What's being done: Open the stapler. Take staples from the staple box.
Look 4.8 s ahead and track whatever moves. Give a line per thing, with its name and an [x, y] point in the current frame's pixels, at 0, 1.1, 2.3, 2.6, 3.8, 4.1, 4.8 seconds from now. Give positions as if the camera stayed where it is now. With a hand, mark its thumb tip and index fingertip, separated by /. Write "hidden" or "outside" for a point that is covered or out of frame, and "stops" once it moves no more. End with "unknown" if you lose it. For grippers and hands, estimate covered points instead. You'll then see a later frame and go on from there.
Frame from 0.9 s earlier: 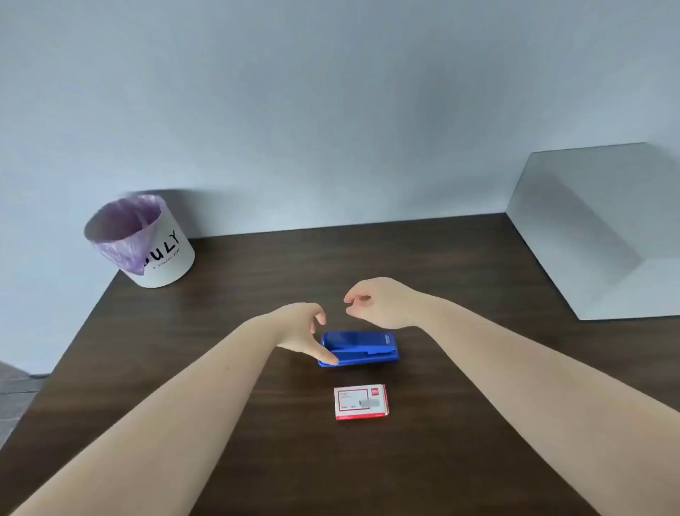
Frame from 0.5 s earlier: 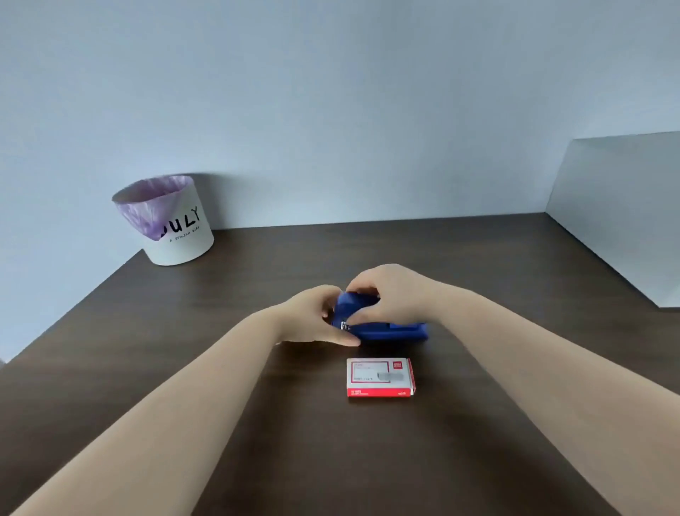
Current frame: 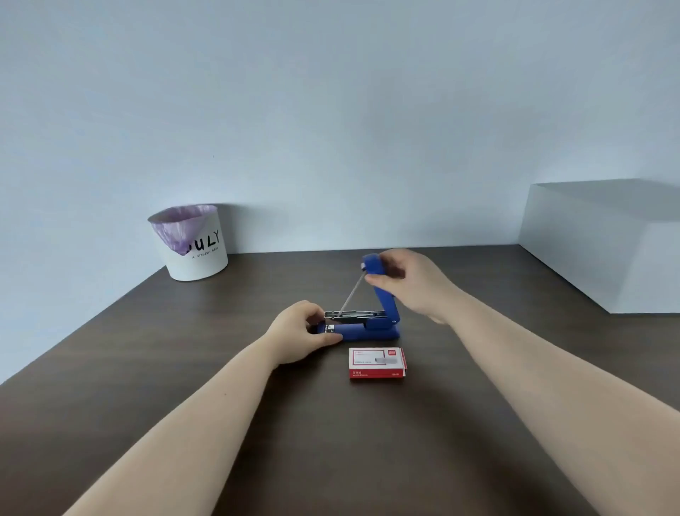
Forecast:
red and white staple box: [377, 363] [377, 363] [375, 360] [365, 353] [360, 348] [361, 348] [366, 354]
silver strip of staples: hidden hidden hidden [392, 353] [391, 356] [398, 327] [385, 333]
left hand: [339, 335]/[326, 324] [342, 336]/[331, 320] [374, 378]/[370, 349] [359, 369]/[350, 349] [357, 365]/[346, 341] [357, 366]/[348, 343] [365, 372]/[360, 338]
right hand: [366, 275]/[366, 266] [426, 293]/[422, 297] [393, 376]/[389, 353] [412, 368]/[411, 347] [395, 354]/[394, 352] [407, 333]/[407, 330] [390, 341]/[394, 339]

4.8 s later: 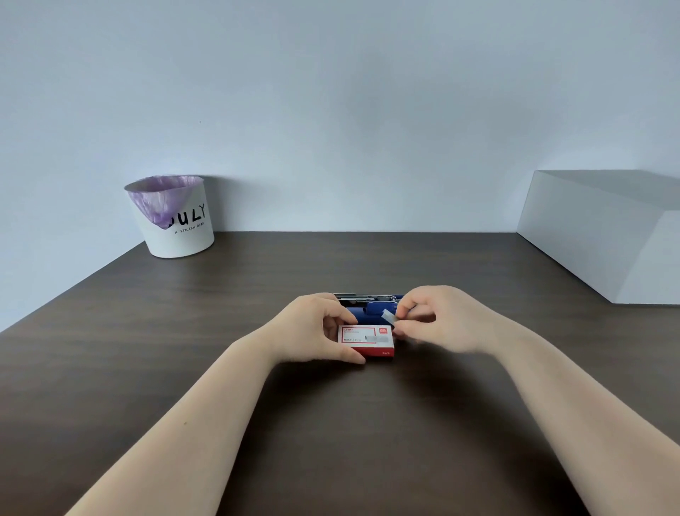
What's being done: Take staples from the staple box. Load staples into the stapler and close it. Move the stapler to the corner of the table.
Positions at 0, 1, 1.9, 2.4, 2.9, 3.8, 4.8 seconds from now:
blue stapler: [372, 307] [372, 307] [348, 310] [354, 311] [370, 312] [355, 305] [493, 270]
silver strip of staples: [389, 317] [358, 292] [344, 295] hidden hidden hidden hidden
left hand: [366, 358]/[361, 322] [330, 322]/[319, 292] [326, 319]/[324, 299] [325, 320]/[324, 300] [325, 318]/[322, 299] [326, 318]/[322, 300] [444, 260]/[438, 268]
right hand: [394, 325]/[398, 324] [368, 289]/[363, 290] [358, 293]/[352, 293] [361, 293]/[361, 286] [445, 312]/[447, 297] [368, 296]/[363, 280] [504, 280]/[514, 283]

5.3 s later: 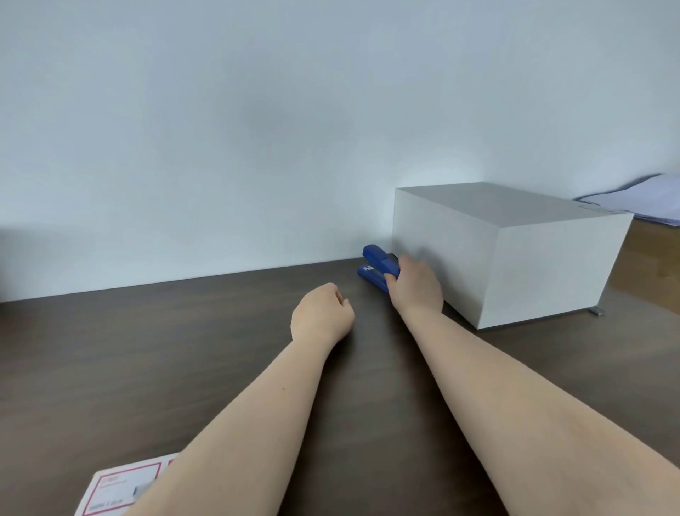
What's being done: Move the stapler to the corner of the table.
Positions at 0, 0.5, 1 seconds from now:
blue stapler: [381, 269] [384, 256] [385, 254]
right hand: [393, 272]/[400, 271] [403, 263]/[400, 256] [405, 266]/[398, 260]

